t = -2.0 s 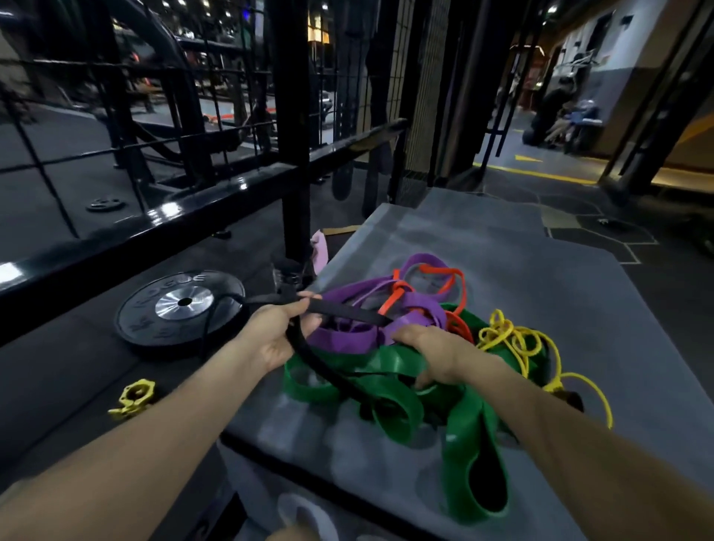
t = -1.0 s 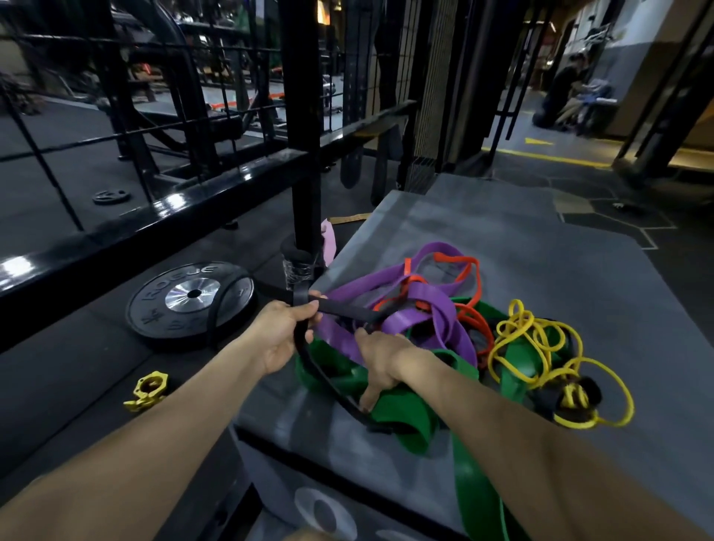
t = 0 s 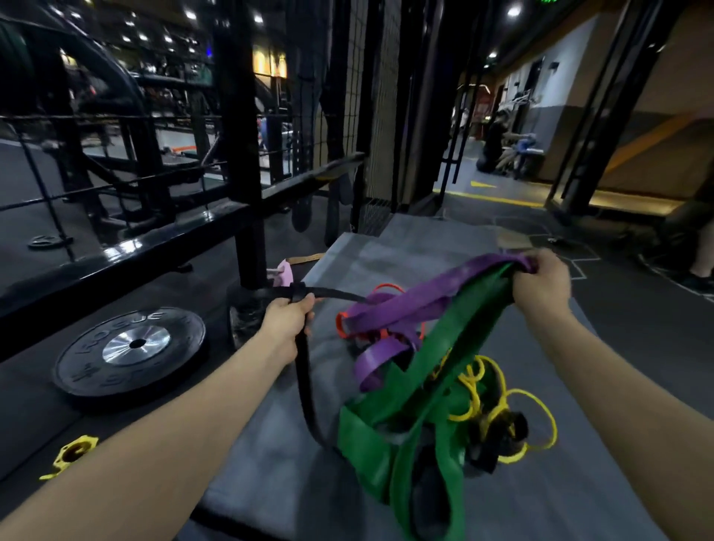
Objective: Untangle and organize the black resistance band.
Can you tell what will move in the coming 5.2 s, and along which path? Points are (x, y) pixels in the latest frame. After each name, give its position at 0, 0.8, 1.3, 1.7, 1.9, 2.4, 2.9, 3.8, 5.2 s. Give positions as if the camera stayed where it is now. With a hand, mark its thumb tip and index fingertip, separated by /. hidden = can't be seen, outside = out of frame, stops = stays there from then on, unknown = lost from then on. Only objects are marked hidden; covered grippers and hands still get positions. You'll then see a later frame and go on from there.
black resistance band: (301, 335) (304, 344) (302, 365) (298, 348) (311, 378) (362, 395) (372, 402) (354, 314) (396, 207)
wide green resistance band: (424, 390) (394, 412) (399, 420) (464, 384) (460, 403) (472, 422) (473, 404) (480, 346) (713, 329)
purple resistance band: (407, 310) (378, 327) (399, 359) stops
left hand: (313, 297)/(319, 301) (322, 307)/(330, 307) (320, 325)/(328, 330) (310, 319)/(314, 328) (318, 348)/(322, 353) (404, 369)/(395, 377) (436, 344)/(428, 352) (389, 211)/(385, 243) (426, 144)/(436, 147)
right hand: (519, 277)/(512, 264) (344, 402)/(342, 364) (332, 496)/(359, 437) (466, 299)/(457, 286) (481, 353)/(488, 316) (458, 341)/(471, 343) (453, 373)/(462, 381) (519, 327)/(523, 292) (597, 138)/(596, 173)

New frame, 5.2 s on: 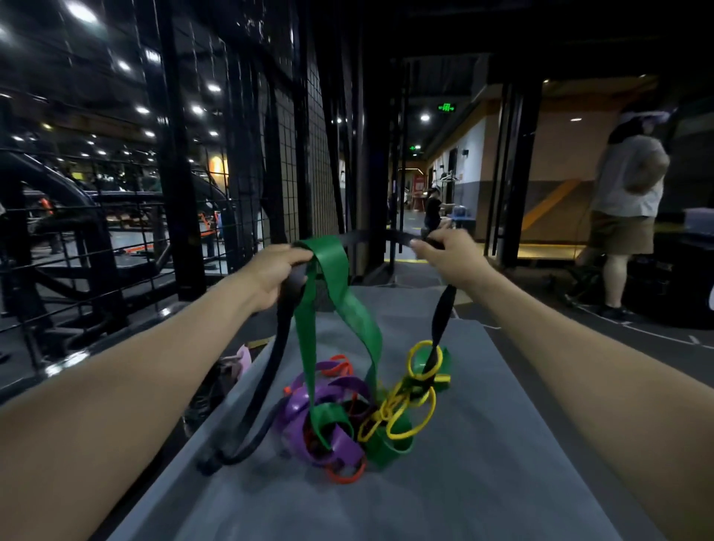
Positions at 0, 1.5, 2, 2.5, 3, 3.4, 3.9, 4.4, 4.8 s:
black resistance band: (292, 296) (292, 344) (303, 330) (353, 327) (301, 316) (296, 286) (302, 245) (334, 307) (326, 323)
wide green resistance band: (346, 346) (329, 415) stops
thin yellow resistance band: (407, 399) (399, 426) (351, 393) stops
left hand: (308, 253)/(311, 255) (297, 286)/(297, 297) (335, 280)/(322, 296) (374, 308)/(366, 322) (313, 241)/(312, 262) (300, 217)/(300, 235) (294, 178)/(299, 200) (341, 276)/(346, 288) (328, 291)/(327, 297)
right hand: (409, 240)/(418, 258) (380, 433)/(375, 400) (434, 282)/(433, 294) (357, 273)/(368, 263) (348, 393)/(351, 373) (322, 371)/(328, 354) (383, 260)/(382, 268) (354, 258)/(357, 260) (362, 293)/(355, 293)

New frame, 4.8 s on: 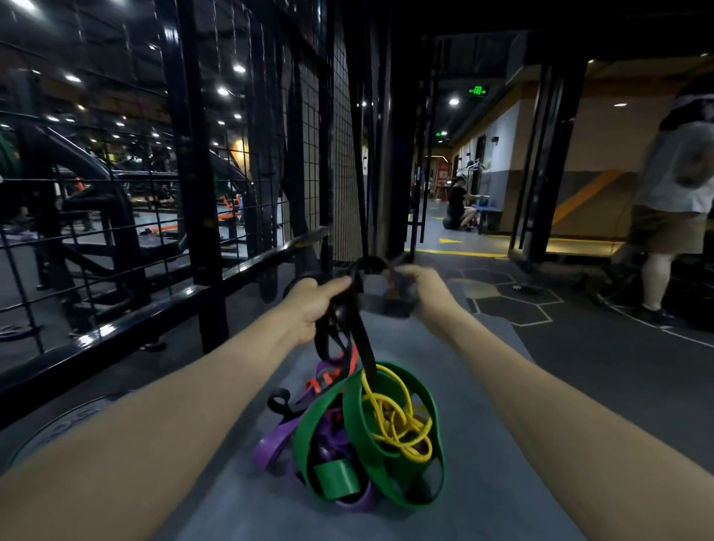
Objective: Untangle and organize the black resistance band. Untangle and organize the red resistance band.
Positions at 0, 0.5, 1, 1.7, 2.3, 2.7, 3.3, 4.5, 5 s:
black resistance band: (348, 318) (302, 267) (304, 253) (241, 410) (267, 446) (257, 430) (263, 433) (309, 426) (303, 446)
wide green resistance band: (368, 441) (368, 441) (368, 441) (368, 441) (368, 441) (368, 441) (397, 413) (416, 378) (423, 403)
purple resistance band: (312, 441) (312, 441) (312, 441) (312, 441) (312, 441) (312, 441) (312, 441) (414, 443) (417, 460)
left hand: (352, 282)/(351, 288) (298, 213)/(299, 225) (294, 222)/(298, 229) (258, 366)/(244, 375) (272, 418)/(242, 391) (357, 447)/(346, 429) (323, 426)/(306, 425) (337, 394)/(311, 403) (327, 419)/(320, 420)
right hand: (390, 286)/(382, 285) (347, 335)/(349, 339) (408, 238)/(397, 232) (350, 410)/(345, 388) (351, 425)/(346, 401) (358, 432)/(355, 408) (370, 442)/(377, 424) (467, 379)/(440, 352) (413, 450)/(399, 422)

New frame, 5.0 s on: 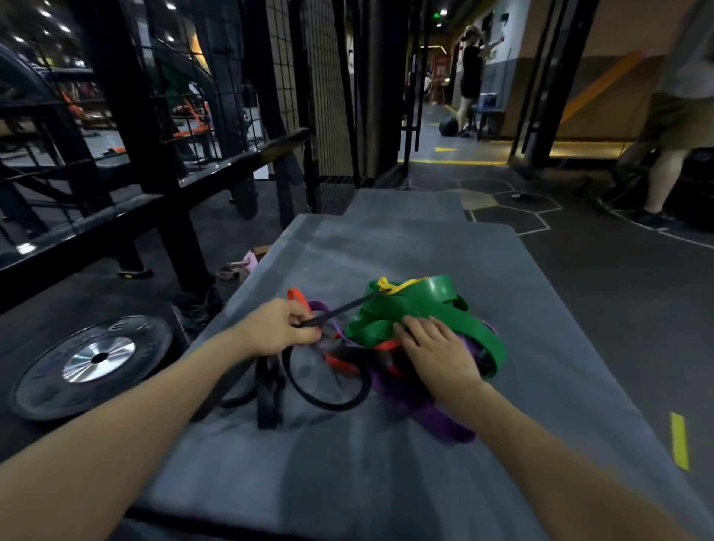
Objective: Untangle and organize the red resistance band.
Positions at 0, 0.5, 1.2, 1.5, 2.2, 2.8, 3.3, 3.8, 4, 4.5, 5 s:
black resistance band: (290, 368) (280, 370) (280, 363) (280, 370) (288, 376) (328, 372) stops
red resistance band: (340, 346) (340, 346) (328, 328) (355, 306) (396, 313) (366, 283) (385, 271) (367, 346) stops
wide green resistance band: (424, 318) (424, 318) (424, 318) (424, 318) (424, 318) (422, 317) (469, 283) (445, 316) (441, 319) (443, 345) (450, 360)
left hand: (320, 336)/(312, 337) (328, 382)/(325, 342) (297, 309)/(289, 326) (295, 311)/(288, 320) (324, 305)/(327, 317) (320, 209)/(331, 211) (329, 206)/(346, 217) (354, 275)/(325, 278) (407, 277)/(386, 260) (420, 340)/(406, 333) (426, 303)/(405, 284)
right hand: (415, 360)/(400, 334) (429, 370)/(407, 329) (370, 353)/(374, 355) (420, 278)/(421, 279) (498, 271)/(497, 277) (418, 331)/(443, 302) (472, 222)/(485, 223) (415, 348)/(401, 325) (457, 321)/(421, 307) (457, 326)/(438, 304) (484, 401)/(469, 399)

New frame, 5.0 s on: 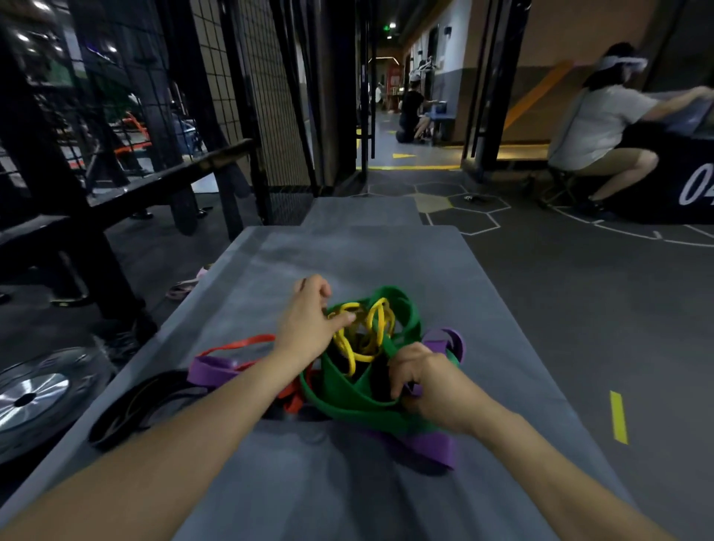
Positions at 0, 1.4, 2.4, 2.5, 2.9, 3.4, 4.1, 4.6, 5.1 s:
black resistance band: (162, 402) (162, 402) (200, 401) (200, 397) (303, 292) (239, 261) (129, 413) stops
red resistance band: (268, 368) (268, 368) (268, 368) (268, 368) (268, 368) (268, 368) (268, 368) (283, 344) (230, 346)
wide green resistance band: (374, 368) (320, 277) (286, 226) (284, 237) (341, 253) (359, 248) (410, 339) (409, 320) (401, 358)
purple resistance band: (407, 424) (407, 424) (407, 424) (407, 424) (407, 424) (407, 424) (407, 424) (360, 380) (296, 367)
thin yellow resistance band: (363, 329) (293, 257) (303, 325) stops
left hand: (354, 311)/(332, 294) (300, 211)/(294, 225) (280, 152)/(289, 132) (290, 179)/(295, 167) (270, 185)/(339, 241) (294, 126)/(296, 143) (372, 318)/(351, 293) (326, 300)/(316, 261) (268, 314)/(263, 310)
right hand: (410, 405)/(396, 405) (394, 238)/(390, 229) (316, 302)/(322, 301) (328, 299)/(325, 296) (366, 213)/(363, 233) (361, 140)/(362, 163) (419, 297)/(426, 294) (419, 304)/(434, 279) (362, 320)/(377, 309)

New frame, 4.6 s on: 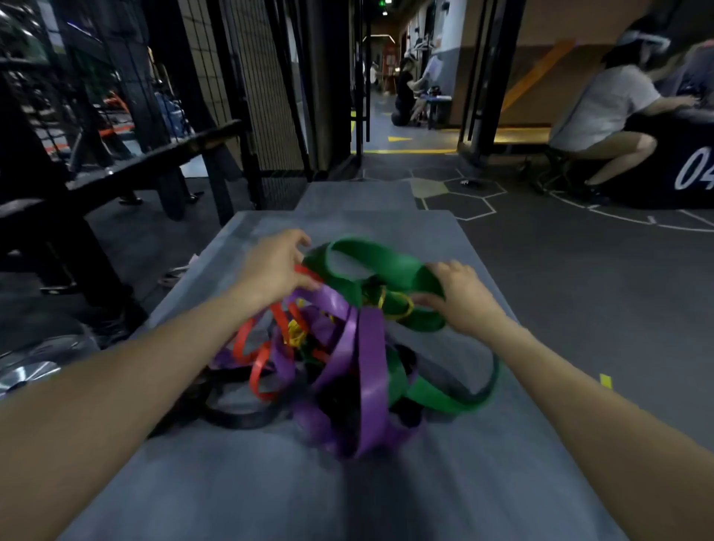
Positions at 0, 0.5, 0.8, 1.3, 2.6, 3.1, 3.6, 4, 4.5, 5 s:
black resistance band: (229, 402) (229, 402) (229, 402) (229, 402) (229, 402) (229, 402) (229, 402) (229, 402) (229, 402) (139, 407)
red resistance band: (271, 332) (213, 335) (246, 334) (191, 358) (191, 358) (191, 358) (191, 358) (269, 375) (268, 344) (254, 313)
wide green resistance band: (402, 307) (393, 346) (389, 339) (381, 369) stops
purple resistance band: (351, 368) (266, 356) (211, 392) (211, 416) (137, 461) (165, 421) (204, 473) (211, 490) (213, 434) hidden
left hand: (319, 287)/(308, 247) (259, 301)/(254, 298) (285, 322)/(259, 314) (295, 377)/(280, 353) (260, 368)/(237, 397) (287, 376)/(286, 342) (271, 418)/(268, 416) (267, 373)/(259, 350) (268, 339)/(263, 331) (285, 209)/(288, 222)
right hand: (413, 291)/(429, 265) (355, 307)/(370, 295) (321, 326)/(348, 309) (302, 343)/(310, 345) (318, 320)/(313, 328) (359, 264)/(351, 269) (348, 309)/(373, 321) (362, 323)/(350, 306) (365, 318)/(392, 311) (362, 196)/(378, 206)

